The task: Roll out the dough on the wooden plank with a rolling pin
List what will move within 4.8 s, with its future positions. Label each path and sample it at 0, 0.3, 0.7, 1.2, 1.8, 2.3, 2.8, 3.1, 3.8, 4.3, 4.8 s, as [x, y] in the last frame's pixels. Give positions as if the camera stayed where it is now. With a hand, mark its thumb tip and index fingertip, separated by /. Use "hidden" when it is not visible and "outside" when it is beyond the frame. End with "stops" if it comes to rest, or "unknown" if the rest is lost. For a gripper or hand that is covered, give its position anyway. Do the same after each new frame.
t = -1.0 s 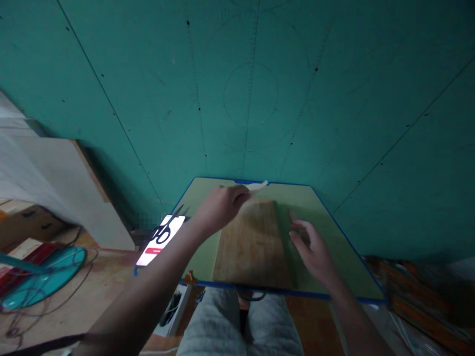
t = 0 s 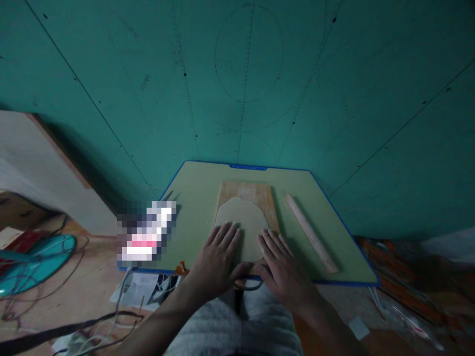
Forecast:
wooden rolling pin: [310, 232] [310, 232] [310, 232] [310, 232] [310, 232] [311, 233] [297, 232] [272, 255] [276, 241] [273, 249] [241, 240]
left hand: [249, 266]/[243, 232] [245, 254]/[247, 231] [249, 246]/[253, 232] [234, 202]/[236, 205] [236, 203]/[235, 205] [245, 239]/[247, 231] [212, 230]/[211, 217] [235, 244]/[239, 226] [281, 222]/[273, 206] [274, 244]/[260, 223] [225, 243]/[219, 238]
right hand: [257, 263]/[256, 237] [253, 248]/[247, 228] [252, 240]/[242, 223] [254, 255]/[245, 235] [239, 251]/[234, 233] [312, 244]/[318, 243] [313, 249]/[311, 245] [291, 268]/[285, 262] [292, 251]/[295, 256] [289, 260]/[302, 271] [269, 233]/[269, 240]

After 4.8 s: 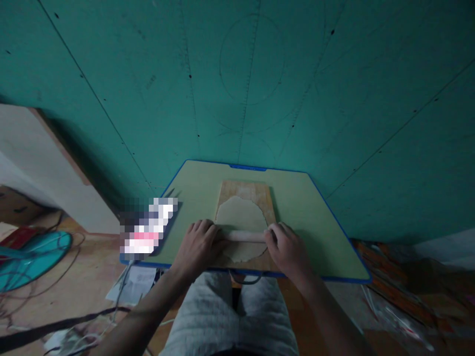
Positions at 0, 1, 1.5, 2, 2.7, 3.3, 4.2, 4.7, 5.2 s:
wooden rolling pin: [241, 236] [239, 222] [238, 221] [237, 224] [235, 223] [236, 223] [237, 223] [237, 216] [237, 221]
left hand: [225, 240]/[220, 235] [225, 209]/[217, 214] [223, 210]/[217, 215] [225, 213]/[216, 218] [226, 206]/[220, 206] [228, 208]/[223, 194] [270, 249]/[254, 209] [272, 238]/[256, 210] [270, 235]/[257, 208]
right hand: [268, 231]/[267, 238] [259, 204]/[256, 196] [259, 207]/[255, 197] [258, 212]/[255, 200] [258, 210]/[253, 198] [254, 210]/[250, 197] [253, 213]/[250, 205] [251, 211]/[248, 199] [251, 210]/[247, 198]

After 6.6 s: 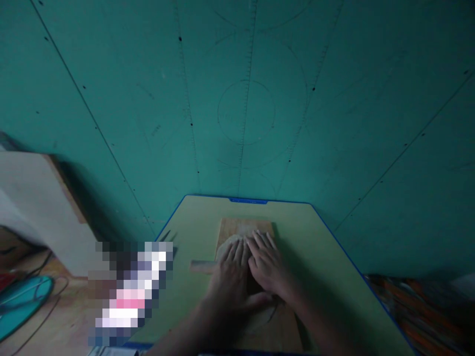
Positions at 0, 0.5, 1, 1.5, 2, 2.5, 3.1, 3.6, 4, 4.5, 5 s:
wooden rolling pin: [237, 269] [236, 263] [245, 260] [324, 281] [318, 285] [316, 283] stops
left hand: [274, 292]/[258, 242] [272, 298]/[257, 247] [223, 270]/[223, 237] [246, 301]/[247, 269] [261, 315]/[257, 282] [250, 297]/[247, 268] [260, 309]/[257, 273] [253, 300]/[255, 286] [261, 315]/[255, 281] [266, 328]/[258, 286] [266, 323]/[259, 286]
right hand: [250, 251]/[244, 234] [249, 254]/[244, 236] [255, 268]/[252, 260] [328, 283]/[316, 285] [322, 292]/[315, 300] [319, 291]/[314, 300] [316, 290]/[313, 302] [317, 291]/[312, 299] [317, 291]/[313, 302] stops

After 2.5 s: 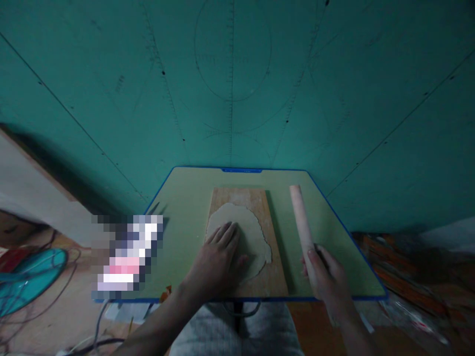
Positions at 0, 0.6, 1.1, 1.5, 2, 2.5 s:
left hand: [244, 257]/[240, 233] [252, 265]/[250, 237] [246, 259]/[248, 248] [253, 270]/[248, 244] [258, 280]/[251, 248] [258, 276]/[252, 247]

